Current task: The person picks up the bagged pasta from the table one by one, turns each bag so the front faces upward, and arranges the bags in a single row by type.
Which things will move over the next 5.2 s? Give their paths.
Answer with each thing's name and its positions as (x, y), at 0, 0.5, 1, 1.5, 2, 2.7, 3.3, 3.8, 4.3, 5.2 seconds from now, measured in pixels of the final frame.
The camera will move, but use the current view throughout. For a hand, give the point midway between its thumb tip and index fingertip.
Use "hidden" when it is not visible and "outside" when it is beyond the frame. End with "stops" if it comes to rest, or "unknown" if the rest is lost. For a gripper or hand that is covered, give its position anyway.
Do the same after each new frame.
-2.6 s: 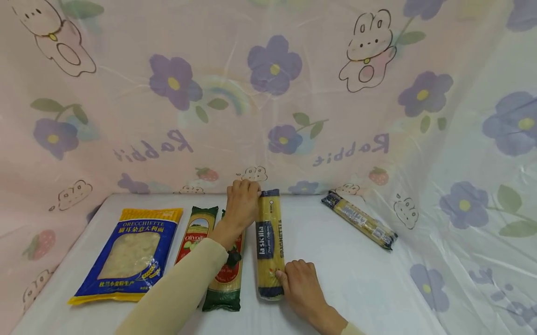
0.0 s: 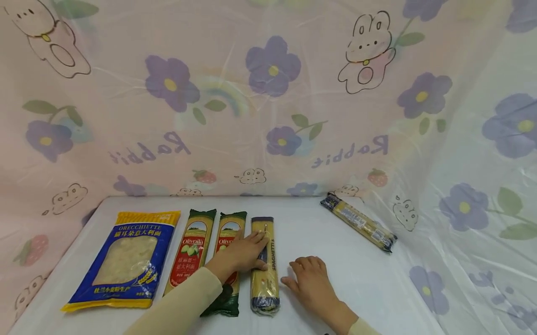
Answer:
clear spaghetti bag with dark blue ends: (358, 221) (356, 218) (355, 218) (344, 223) (345, 223) (307, 245) (304, 263) (304, 263) (310, 239) (309, 231)
right hand: (290, 274) (356, 224) (365, 225) (349, 238) (355, 232) (316, 261) (322, 289) (323, 298) (317, 284) (312, 270)

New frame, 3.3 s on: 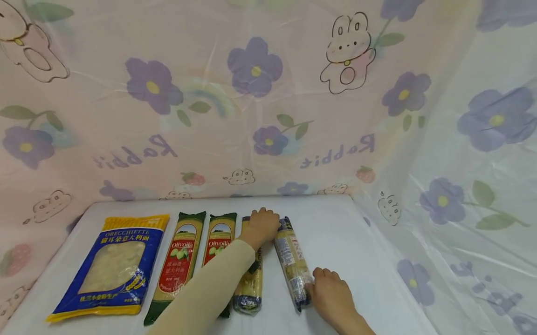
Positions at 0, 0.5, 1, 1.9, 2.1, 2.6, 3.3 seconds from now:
clear spaghetti bag with dark blue ends: (293, 262) (293, 261) (298, 238) (296, 230) (295, 233) (287, 229) (279, 233)
left hand: (279, 227) (287, 223) (305, 195) (309, 193) (306, 195) (288, 188) (267, 188)
right hand: (312, 287) (313, 296) (307, 282) (302, 269) (299, 273) (298, 258) (293, 271)

